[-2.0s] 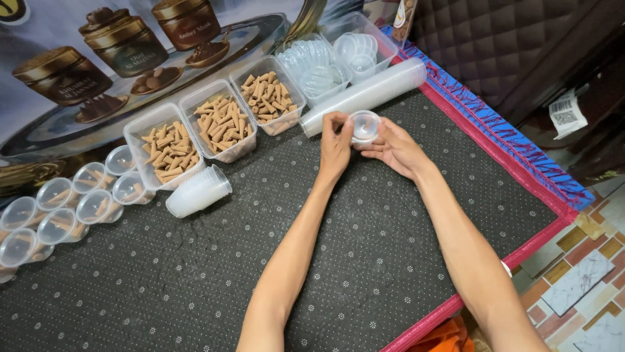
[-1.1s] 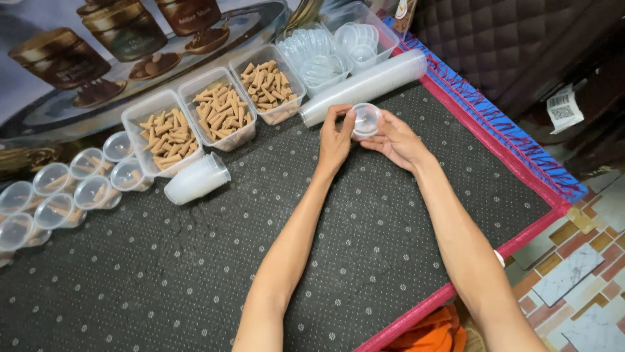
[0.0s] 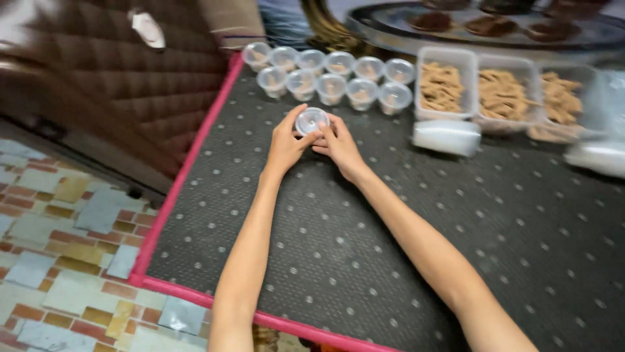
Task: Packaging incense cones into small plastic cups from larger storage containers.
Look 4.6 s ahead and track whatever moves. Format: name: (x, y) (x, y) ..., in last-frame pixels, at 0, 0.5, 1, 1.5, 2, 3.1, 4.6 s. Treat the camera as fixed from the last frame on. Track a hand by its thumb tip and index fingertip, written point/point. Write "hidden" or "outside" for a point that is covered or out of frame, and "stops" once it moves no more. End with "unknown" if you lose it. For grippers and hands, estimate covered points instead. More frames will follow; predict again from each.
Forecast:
clear lidded cup of incense cones: (311, 123) (245, 79) (249, 81) (249, 80) (242, 82) stops
left hand: (320, 131)/(305, 104) (254, 79)/(230, 65) (257, 79)/(234, 69) (257, 78)/(234, 67) (279, 73)/(270, 60) (480, 142)/(481, 133) (563, 172)/(565, 135)
right hand: (322, 123)/(323, 114) (264, 102)/(268, 91) (263, 103)/(273, 85) (262, 102)/(271, 84) (310, 132)/(304, 127) (483, 156)/(476, 150) (582, 118)/(569, 132)

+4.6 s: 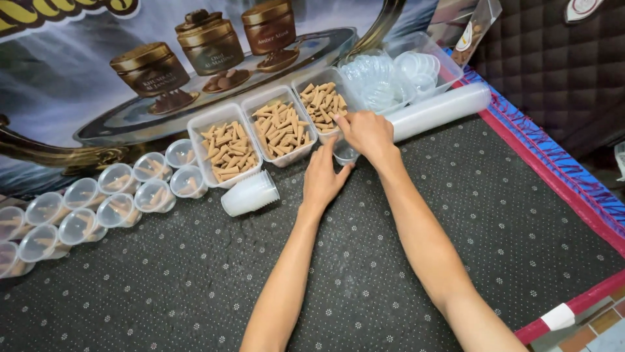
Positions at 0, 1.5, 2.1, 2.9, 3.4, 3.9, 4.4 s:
right hand: (338, 117)/(344, 127) (344, 146)/(342, 146) (344, 148)/(341, 150) (343, 116)/(347, 119) (341, 114)/(351, 124) (339, 115)/(351, 123) (340, 115)/(355, 129)

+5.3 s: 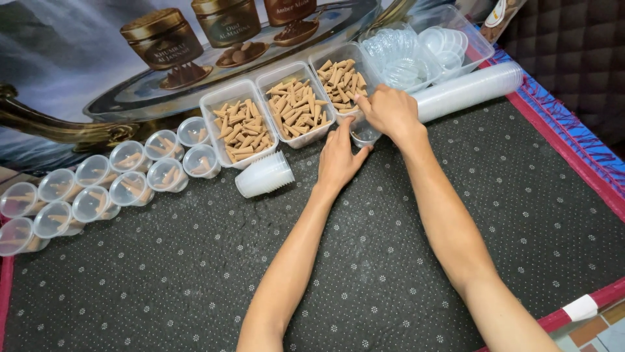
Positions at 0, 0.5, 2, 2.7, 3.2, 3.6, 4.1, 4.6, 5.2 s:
right hand: (360, 98)/(373, 110) (354, 97)/(364, 109) (366, 127)/(365, 123) (370, 94)/(368, 93) (339, 97)/(352, 112) (341, 98)/(350, 116) (343, 95)/(348, 102) (330, 90)/(337, 97) (371, 123)/(367, 122)

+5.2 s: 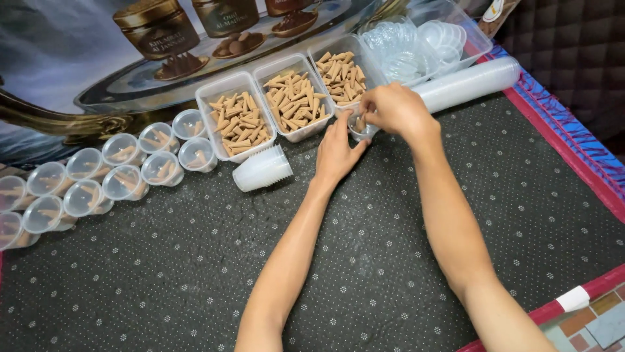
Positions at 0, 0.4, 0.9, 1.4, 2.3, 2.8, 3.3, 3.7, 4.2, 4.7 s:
small open clear plastic cup: (362, 126) (361, 126) (361, 126) (364, 124) (364, 124) (363, 124) (363, 124) (364, 124) (368, 122) (434, 118)
tan incense cone: (358, 121) (358, 121) (358, 121) (358, 121) (358, 121) (358, 121) (358, 121) (358, 121) (358, 121) (423, 112)
tan incense cone: (361, 121) (361, 125) (361, 126) (362, 129) (362, 129) (362, 129) (362, 129) (362, 129) (362, 129) (427, 123)
tan incense cone: hidden hidden hidden hidden hidden hidden hidden (346, 66) (375, 112) (433, 122)
left hand: (370, 144)/(352, 111) (370, 143)/(352, 109) (370, 143)/(352, 111) (370, 143)/(353, 110) (370, 142)/(352, 110) (370, 142)/(352, 109) (367, 141)/(353, 112) (368, 141)/(352, 110) (376, 142)/(356, 106) (440, 139)/(420, 103)
right hand: (369, 117)/(365, 116) (368, 125)/(362, 123) (367, 124)/(360, 122) (349, 81)/(347, 80) (337, 84)/(333, 75) (338, 81)/(335, 75) (340, 81)/(338, 64) (350, 66)/(344, 62) (383, 105)/(379, 106) (449, 71)/(446, 68)

